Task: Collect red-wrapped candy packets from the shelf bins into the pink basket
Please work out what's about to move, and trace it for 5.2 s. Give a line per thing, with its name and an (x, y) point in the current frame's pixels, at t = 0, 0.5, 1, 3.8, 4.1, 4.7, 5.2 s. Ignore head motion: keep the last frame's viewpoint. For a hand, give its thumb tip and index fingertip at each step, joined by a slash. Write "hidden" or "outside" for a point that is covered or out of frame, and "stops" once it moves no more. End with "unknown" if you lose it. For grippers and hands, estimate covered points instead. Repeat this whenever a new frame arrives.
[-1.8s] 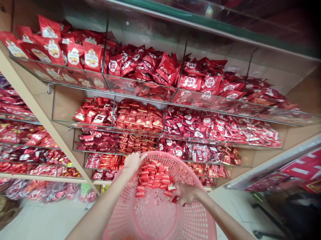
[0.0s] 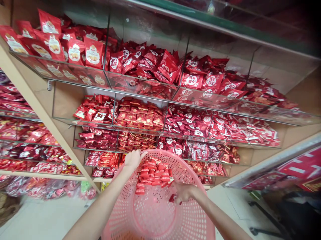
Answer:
pink plastic basket: (158, 202) (157, 202) (158, 203) (145, 159) (148, 161) (148, 161) (145, 163)
dark red candy packet with white emblem: (173, 198) (155, 199) (136, 201) hidden hidden hidden hidden
red candy packet with round white label: hidden hidden hidden (160, 60) (161, 63) (163, 63) (158, 52)
left hand: (147, 153)/(139, 154) (147, 153)/(139, 154) (145, 153)/(139, 153) (129, 155)/(126, 154) stops

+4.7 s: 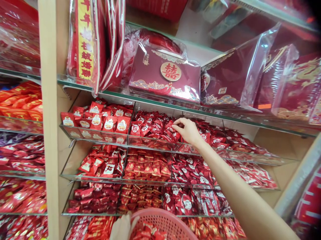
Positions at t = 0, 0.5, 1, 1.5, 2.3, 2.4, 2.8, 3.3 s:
pink plastic basket: (158, 226) (155, 230) (155, 234) outside outside outside outside outside
red candy packet with round white label: (174, 130) (171, 125) (173, 125) (179, 131) outside outside outside outside
right hand: (173, 126)/(173, 127) (175, 121)/(173, 122) (177, 120)/(175, 122) (187, 130)/(184, 128) outside outside outside outside

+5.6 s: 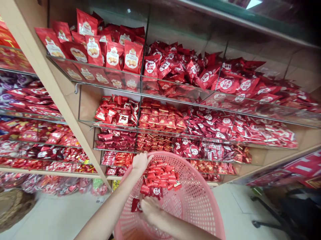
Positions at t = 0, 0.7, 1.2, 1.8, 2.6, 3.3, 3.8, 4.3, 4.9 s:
pink plastic basket: (168, 201) (168, 200) (168, 199) (162, 169) (164, 164) (163, 165) stops
dark red candy packet with white emblem: (136, 205) (135, 198) (138, 199) stops
dark red candy packet with white label: hidden hidden hidden hidden (191, 69) (197, 71) (196, 70) (198, 67) (205, 57)
right hand: (141, 216)/(137, 201) (144, 203)/(138, 191) unknown

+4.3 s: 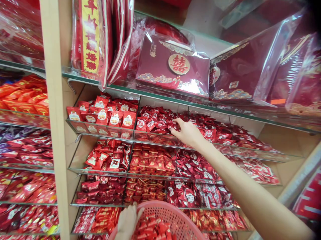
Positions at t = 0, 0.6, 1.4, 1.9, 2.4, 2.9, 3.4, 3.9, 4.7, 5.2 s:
pink plastic basket: (158, 223) (157, 227) outside outside outside outside outside outside (158, 227) (156, 219)
dark red candy packet with white label: (175, 126) (177, 123) outside outside outside outside outside outside hidden hidden
right hand: (172, 129)/(175, 122) (174, 123)/(176, 116) outside outside outside outside outside outside (164, 121)/(164, 118) (151, 131)/(145, 116)

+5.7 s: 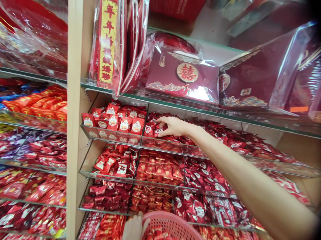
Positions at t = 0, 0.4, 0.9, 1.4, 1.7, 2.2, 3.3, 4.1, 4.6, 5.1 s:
pink plastic basket: (163, 228) (164, 227) (164, 228) (164, 230) (164, 231) (164, 233) (164, 233) (164, 235) (164, 236) outside
small bunch of dark red candy packets: hidden hidden hidden hidden hidden hidden hidden (165, 128) (166, 126) (173, 118)
right hand: (159, 136)/(155, 122) (163, 130)/(162, 119) (165, 129)/(170, 126) (163, 133)/(167, 127) (171, 130)/(177, 130) (175, 134)/(181, 129) (179, 129)/(184, 131) (165, 136)/(164, 126) (166, 133)/(168, 126) (170, 126)/(174, 125)

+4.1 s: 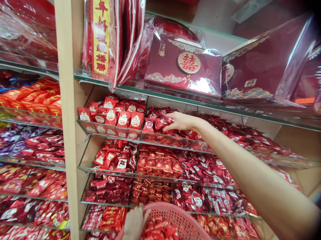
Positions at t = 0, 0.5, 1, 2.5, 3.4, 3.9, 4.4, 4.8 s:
pink plastic basket: (164, 224) (164, 225) (164, 230) outside outside outside outside outside
small bunch of dark red candy packets: (165, 122) (166, 121) (173, 112) outside outside outside outside outside
right hand: (164, 130)/(164, 121) (165, 128)/(168, 120) (170, 120)/(174, 119) outside outside outside outside outside

